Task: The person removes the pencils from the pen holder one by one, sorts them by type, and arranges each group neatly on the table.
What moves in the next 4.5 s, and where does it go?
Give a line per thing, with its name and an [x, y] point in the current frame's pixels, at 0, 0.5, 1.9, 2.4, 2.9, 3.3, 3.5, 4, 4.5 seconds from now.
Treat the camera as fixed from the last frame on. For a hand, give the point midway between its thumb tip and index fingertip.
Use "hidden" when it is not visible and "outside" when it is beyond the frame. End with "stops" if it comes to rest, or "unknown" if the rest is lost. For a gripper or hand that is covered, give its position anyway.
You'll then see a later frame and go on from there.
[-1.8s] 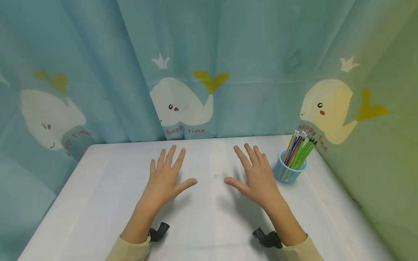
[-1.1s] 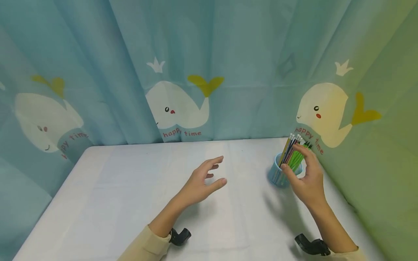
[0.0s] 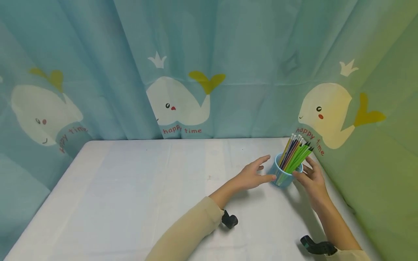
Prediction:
light blue pen holder: [284, 173] [278, 174] [242, 178] [228, 178] [213, 179] [206, 178] stops
green pencil: hidden hidden hidden hidden hidden hidden [216, 161] [217, 160] [233, 145]
left hand: [273, 166] [271, 171] [233, 177] [220, 175] [208, 174] [202, 173] [202, 173] unknown
right hand: [301, 164] [290, 168] [252, 171] [237, 171] [220, 171] [215, 166] [218, 162] [219, 158] [236, 140]

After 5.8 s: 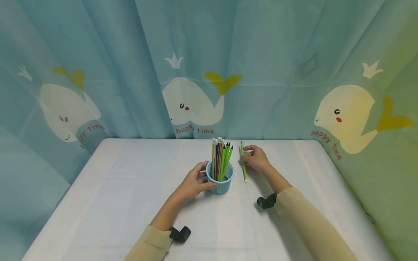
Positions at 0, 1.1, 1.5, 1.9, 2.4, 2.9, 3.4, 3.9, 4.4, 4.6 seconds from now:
green pencil: hidden hidden hidden [228, 162] [229, 164] [234, 163] [240, 157] [246, 153] [254, 157] [258, 156]
right hand: [242, 154] [243, 158] [239, 154] [232, 161] [230, 164] [236, 162] [243, 154] [250, 147] [255, 147] [257, 148]

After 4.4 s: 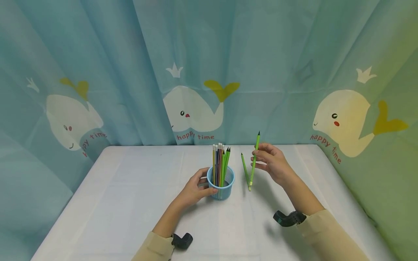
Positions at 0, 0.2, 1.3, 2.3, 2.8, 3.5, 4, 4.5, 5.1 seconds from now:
green pencil: [254, 161] [257, 161] [255, 170] [251, 173] stops
green pencil: hidden hidden hidden hidden [226, 166] [227, 166] [230, 163] [235, 161] [242, 157]
right hand: [255, 151] [256, 153] [254, 161] [250, 163] [233, 162] [226, 165] [230, 163] [235, 158] [244, 153]

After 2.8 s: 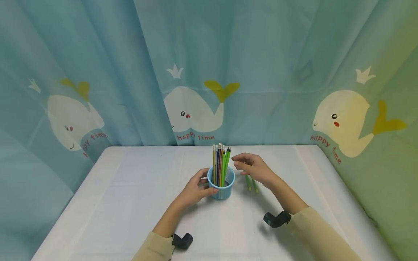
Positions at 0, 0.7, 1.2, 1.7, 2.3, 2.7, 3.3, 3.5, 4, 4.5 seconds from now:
green pencil: [227, 166] [227, 166] [230, 163] [235, 161] [243, 157] [251, 154] [256, 162] [258, 164] stops
right hand: [234, 162] [226, 165] [230, 163] [235, 158] [244, 153] [251, 150] [255, 153] [256, 154] [258, 155] [258, 158]

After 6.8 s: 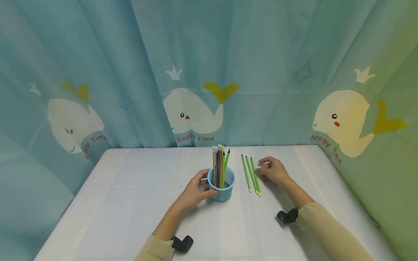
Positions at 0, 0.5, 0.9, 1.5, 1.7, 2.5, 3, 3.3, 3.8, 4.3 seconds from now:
green pencil: [226, 165] [226, 165] [226, 165] [226, 166] [228, 167] [239, 156] [249, 153] [254, 155] [258, 161] [263, 165]
right hand: [258, 167] [251, 161] [233, 161] [226, 167] [228, 165] [241, 154] [251, 149] [255, 150] [259, 155] [263, 159]

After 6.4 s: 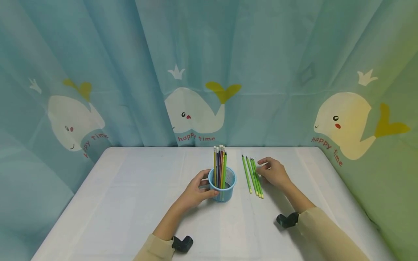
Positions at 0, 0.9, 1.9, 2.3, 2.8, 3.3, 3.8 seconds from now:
green pencil: [224, 170] [225, 170] [233, 167] [239, 160] [247, 159] [258, 162] [265, 165]
right hand: [258, 167] [226, 167] [236, 160] [242, 155] [250, 149] [257, 152] [264, 154]

